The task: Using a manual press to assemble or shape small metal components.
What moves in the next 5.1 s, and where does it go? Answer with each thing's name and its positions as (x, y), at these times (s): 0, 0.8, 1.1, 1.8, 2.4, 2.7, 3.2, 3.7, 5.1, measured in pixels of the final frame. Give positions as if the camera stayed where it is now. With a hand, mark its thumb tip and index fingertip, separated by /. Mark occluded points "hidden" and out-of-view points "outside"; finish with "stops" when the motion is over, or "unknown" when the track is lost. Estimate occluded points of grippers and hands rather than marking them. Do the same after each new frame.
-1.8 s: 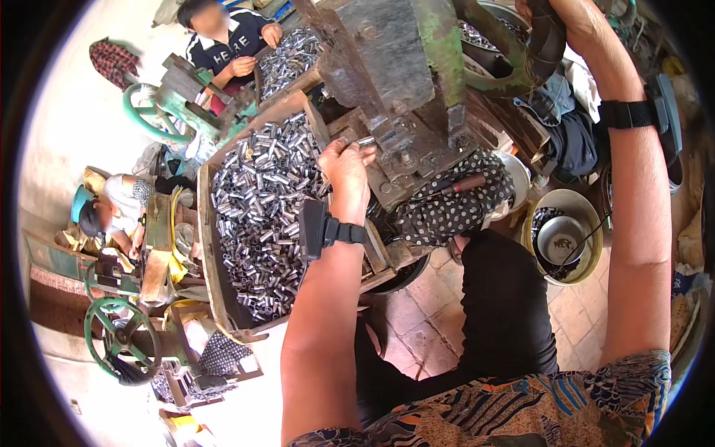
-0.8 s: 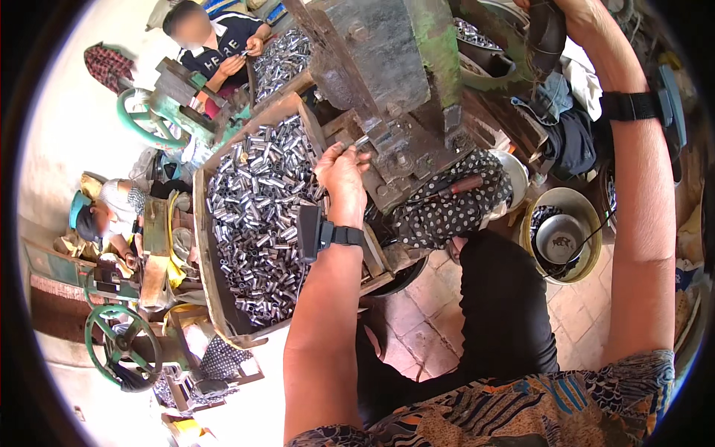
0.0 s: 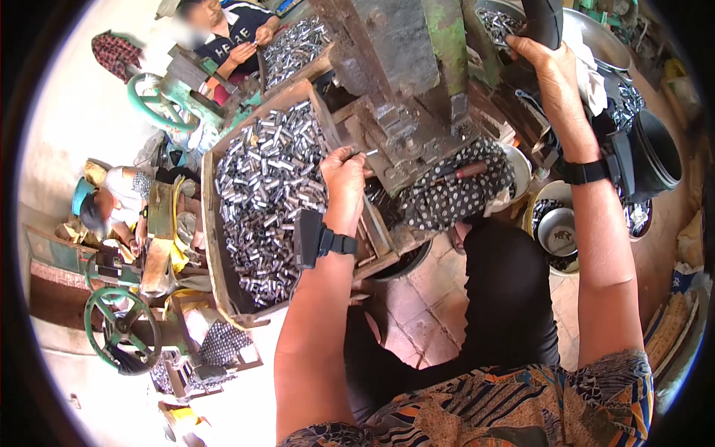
press handwheel with black-wrapped rim: (508, 22) (476, 39) stops
dark round basin: (402, 263) (395, 267) (398, 259) (396, 260) (419, 248) (403, 255) (393, 268) stops
left hand: (364, 152)/(360, 148) (311, 243)/(313, 238) (290, 250)/(292, 246) (292, 257)/(294, 252) (302, 249)/(300, 243) (315, 266)/(313, 256) (321, 257)/(319, 248) (314, 250)/(314, 242) (312, 248)/(313, 243)
right hand: (513, 43)/(516, 43) (430, 276)/(427, 263) (425, 256)/(437, 243) (421, 234)/(426, 229) (450, 204)/(440, 217) (427, 234)/(425, 237) (375, 275)/(368, 269) (355, 215)/(344, 213) (339, 240)/(331, 227)

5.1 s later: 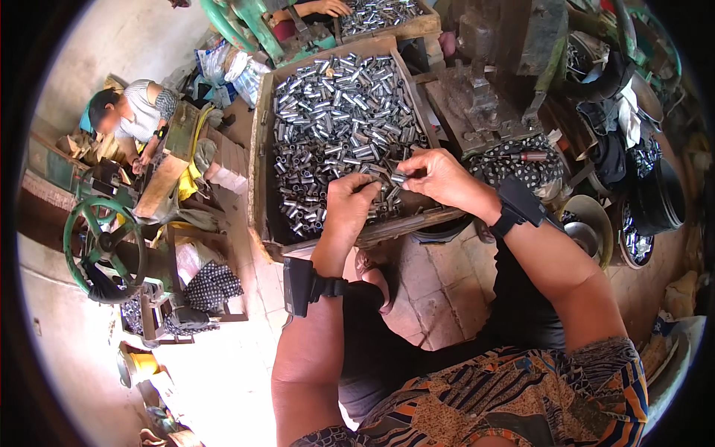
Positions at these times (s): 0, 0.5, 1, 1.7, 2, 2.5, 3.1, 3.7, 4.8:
small silver metal tube: (398, 178) (400, 185) (407, 189) (410, 190) (410, 192) (406, 189) (403, 185) (402, 187) (417, 190)
left hand: (378, 186)/(378, 182) (400, 192)/(400, 188) (403, 197)/(405, 193) (411, 196)/(413, 193) (399, 193)/(401, 193) (398, 190)/(395, 188) (399, 192)/(395, 181) (389, 183)/(394, 184) (411, 191)/(416, 190)
right hand: (407, 185)/(400, 171) (408, 194)/(401, 180) (419, 196)/(415, 184) (422, 199)/(415, 183) (424, 200)/(417, 186) (416, 191)/(408, 183) (413, 182)/(406, 177) (420, 179)/(416, 181) (422, 179)/(412, 181)

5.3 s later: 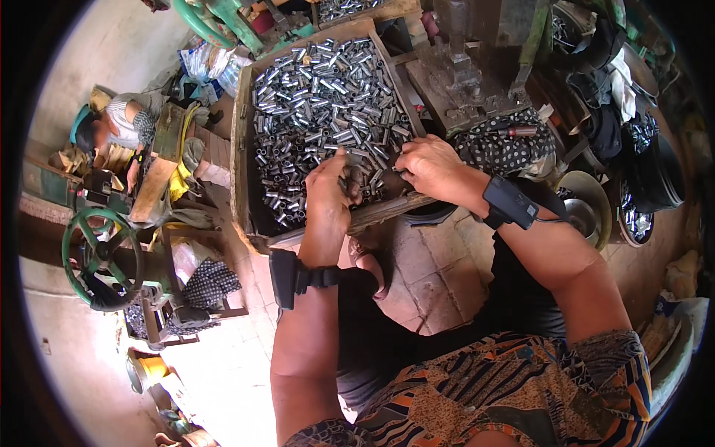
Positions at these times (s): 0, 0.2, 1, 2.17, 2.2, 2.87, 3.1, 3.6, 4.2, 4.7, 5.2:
press handwheel with black-wrapped rim: (583, 28) (583, 28) (583, 28) (583, 28) (583, 28) (583, 28) (583, 28) (583, 28) (582, 12) (581, 19) (591, 24)
small silver metal tube: hidden hidden (400, 155) (396, 162) (394, 161) (405, 170) (406, 170) (412, 152) (420, 144) (433, 86) (431, 76)
left hand: (337, 152)/(352, 159) (369, 164)/(367, 165) (371, 184)/(369, 174) (378, 164)/(379, 160) (379, 164)/(380, 159) (400, 179)/(398, 168) (401, 177)/(400, 170) (410, 158)/(408, 152) (411, 137)/(412, 133) (427, 88)/(426, 84) (427, 76)/(423, 73)
right hand: (408, 172)/(404, 169) (412, 172)/(410, 173) (402, 162)/(398, 150) (405, 168)/(392, 152) (404, 165)/(392, 150) (415, 158)/(411, 156) (414, 158)/(410, 157) (485, 109)/(484, 98) (593, 55)/(603, 43) (583, 40)/(586, 32) outside

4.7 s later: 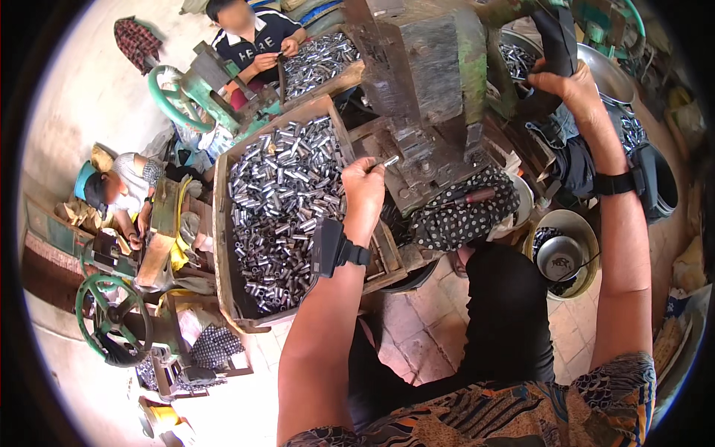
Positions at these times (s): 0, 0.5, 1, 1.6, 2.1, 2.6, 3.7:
press handwheel with black-wrapped rim: (527, 54) (534, 63) (529, 67) (536, 54) (533, 61) (529, 72) (533, 65)
small silver metal tube: hidden hidden hidden hidden hidden (384, 181) (388, 152)
small silver metal tube: (389, 162) (387, 151) (387, 145) (389, 147) hidden hidden hidden
left hand: (383, 167)/(382, 161) (383, 152)/(380, 149) (388, 148)/(386, 146) (393, 151)/(392, 150) (370, 188)/(374, 189) (378, 169)/(374, 166) (389, 154)/(385, 150)
right hand: (534, 78)/(537, 67) (543, 15)/outside (538, 50)/(537, 24) (532, 72)/(534, 67) (533, 79)/(534, 75) (532, 21)/(537, 32) (534, 71)/(533, 68)

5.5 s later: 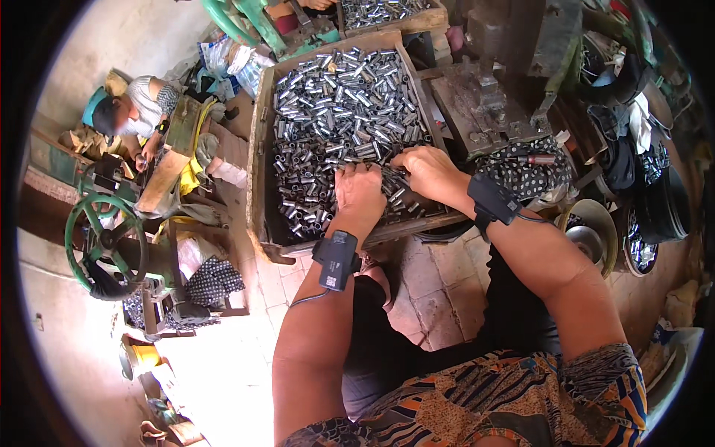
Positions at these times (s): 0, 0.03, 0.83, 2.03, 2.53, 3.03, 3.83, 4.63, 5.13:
small silver metal tube: hidden hidden (397, 178) (402, 170) (407, 167) (417, 173) (404, 172) hidden hidden
small silver metal tube: hidden hidden hidden hidden hidden hidden hidden (420, 163) (435, 161)
left hand: (373, 191)/(374, 174) (373, 191)/(374, 174) (384, 179)/(384, 170) (387, 171)/(387, 165) (395, 172)/(394, 165) (408, 177)/(408, 167) (395, 166)/(396, 166) (404, 195)/(402, 190) (408, 206)/(411, 197)
right hand: (410, 172)/(399, 165) (410, 171)/(398, 164) (404, 192)/(392, 165) (421, 155)/(422, 153) (423, 156)/(426, 157) (432, 163)/(431, 163) (421, 166)/(425, 168) (419, 171)/(415, 158) (434, 168)/(434, 161)

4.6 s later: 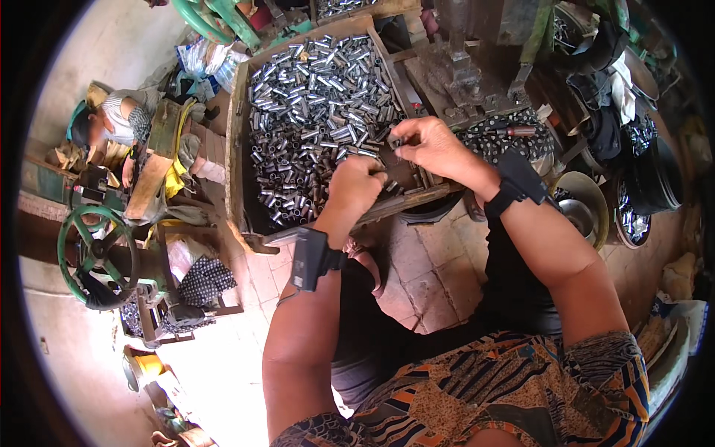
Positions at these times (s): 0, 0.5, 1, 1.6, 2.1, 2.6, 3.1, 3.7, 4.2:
small silver metal tube: (397, 142) (411, 138) (406, 145) (395, 144) (401, 146) (406, 139) (410, 133) (433, 78) (434, 73)
left hand: (383, 175)/(381, 170) (388, 186)/(391, 177) (378, 151)/(377, 146) (383, 147)/(381, 146) (394, 146)/(392, 144) (396, 140)/(392, 136) (401, 134)/(401, 129) (426, 80)/(424, 77) (430, 73)/(424, 68)
right hand: (396, 150)/(391, 137) (410, 145)/(410, 138) (412, 137)/(413, 132) (408, 136)/(410, 133) (410, 138)/(410, 138) (484, 95)/(484, 81) (614, 56)/(636, 47) (587, 40)/(589, 36) outside

